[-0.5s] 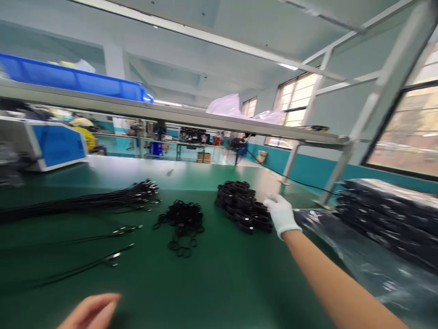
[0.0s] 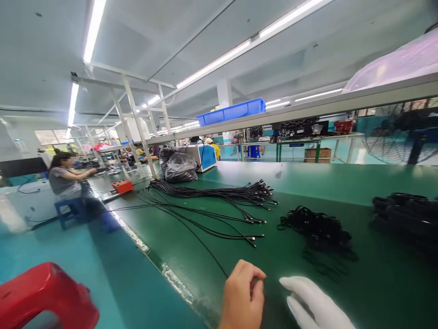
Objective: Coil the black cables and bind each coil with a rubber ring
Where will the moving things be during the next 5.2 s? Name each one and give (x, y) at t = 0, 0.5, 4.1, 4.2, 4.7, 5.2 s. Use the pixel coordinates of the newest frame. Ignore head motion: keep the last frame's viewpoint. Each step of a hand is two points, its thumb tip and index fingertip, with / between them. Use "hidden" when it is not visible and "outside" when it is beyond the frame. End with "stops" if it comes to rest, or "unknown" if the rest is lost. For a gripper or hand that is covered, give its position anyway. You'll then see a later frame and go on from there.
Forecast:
black cable: (195, 236) (234, 270) (344, 308) (344, 298) (336, 311) (327, 311)
left hand: (253, 282)/(264, 278) (275, 306)/(291, 322) (290, 280)/(298, 292) (281, 282)/(287, 291) (297, 309)/(298, 315) (279, 287)/(287, 299)
right hand: (287, 290)/(279, 277) (294, 296)/(273, 311) (363, 313)/(338, 309) (371, 298)/(342, 291) (320, 306)/(300, 301) (338, 290)/(309, 277)

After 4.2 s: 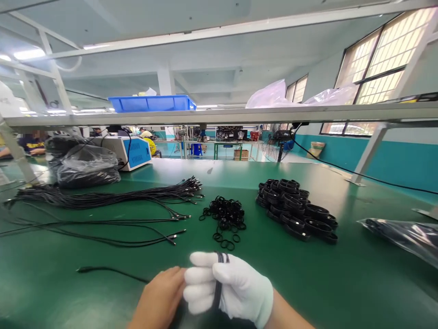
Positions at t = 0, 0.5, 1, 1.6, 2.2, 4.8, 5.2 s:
black cable: (219, 279) (213, 293) (208, 297) (207, 297) (205, 307) outside (204, 314)
left hand: (187, 282)/(193, 289) (193, 305)/(193, 310) (184, 288)/(191, 297) (198, 318)/(191, 310) (188, 277)/(198, 281) (186, 314)/(209, 313) (195, 296)/(211, 305)
right hand: (224, 275)/(217, 274) (200, 297)/(191, 298) (210, 276)/(197, 272) (193, 296)/(190, 296) (195, 301)/(180, 323) (209, 310)/(200, 264) outside/(189, 267)

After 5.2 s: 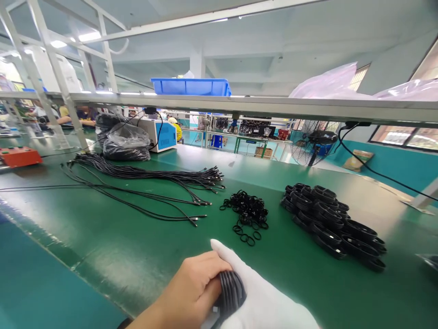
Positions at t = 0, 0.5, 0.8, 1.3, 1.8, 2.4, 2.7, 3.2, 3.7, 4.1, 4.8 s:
black cable: (231, 294) (233, 278) (230, 279) (224, 283) (227, 275) (229, 280) (235, 259) (239, 250) (231, 253) (223, 269) (237, 263)
black rubber ring: hidden hidden hidden hidden hidden (241, 232) (237, 238) (225, 257) (214, 267) (227, 277) (229, 272)
left hand: (223, 275)/(238, 288) (226, 267)/(228, 260) (224, 272)/(225, 264) (212, 272)/(225, 273) (218, 271)/(230, 258) (242, 225)/(239, 228) (232, 223)/(226, 227) (225, 253)/(222, 266) (206, 269)/(211, 271) (219, 293)/(231, 262) (221, 282)/(227, 295)
right hand: (219, 315)/(214, 247) (217, 294)/(210, 294) (215, 304)/(209, 297) (212, 321)/(210, 312) (217, 305)/(214, 299) outside/(211, 295) (223, 278)/(218, 258) (231, 257)/(235, 250) (224, 267)/(221, 243) (211, 299)/(226, 239) (235, 300)/(225, 259)

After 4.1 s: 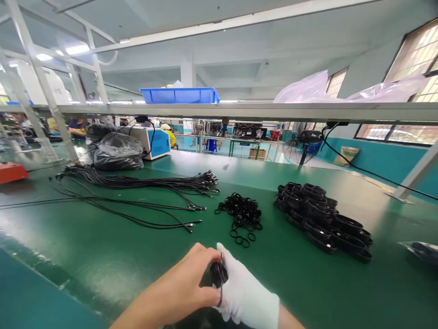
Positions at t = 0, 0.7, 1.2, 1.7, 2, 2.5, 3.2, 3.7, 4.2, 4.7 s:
black cable: (218, 274) (230, 267) (236, 269) (230, 276) (212, 270) (218, 263) (219, 272) (215, 271) (216, 266) (216, 266)
left hand: (212, 299)/(225, 266) (214, 287)/(221, 300) (226, 270)/(221, 264) (213, 256)/(223, 242) (222, 249)/(222, 248) (221, 263)/(214, 268) (211, 257)/(211, 263) (204, 263)/(214, 260) (206, 260)/(216, 252) (204, 255)/(214, 250)
right hand: (206, 305)/(221, 244) (229, 304)/(218, 263) (233, 301)/(221, 263) (236, 297)/(203, 265) (218, 261)/(205, 256) (210, 286)/(208, 254) (216, 280)/(211, 262) (210, 294)/(204, 266) (211, 286)/(206, 261) (210, 296)/(205, 262)

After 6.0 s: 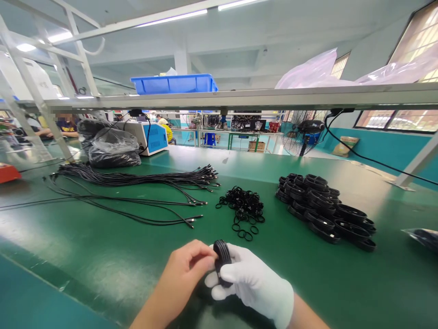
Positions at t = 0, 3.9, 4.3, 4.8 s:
black cable: (223, 262) (289, 213) (252, 266) (223, 266)
right hand: (223, 277)/(211, 257) (298, 222)/(299, 226) (272, 256)/(263, 255) (227, 279)/(218, 255)

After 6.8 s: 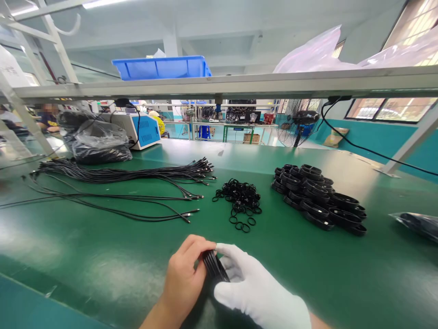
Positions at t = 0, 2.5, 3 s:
left hand: (205, 253)/(217, 247) (146, 208)/(144, 203) (173, 199)/(172, 194)

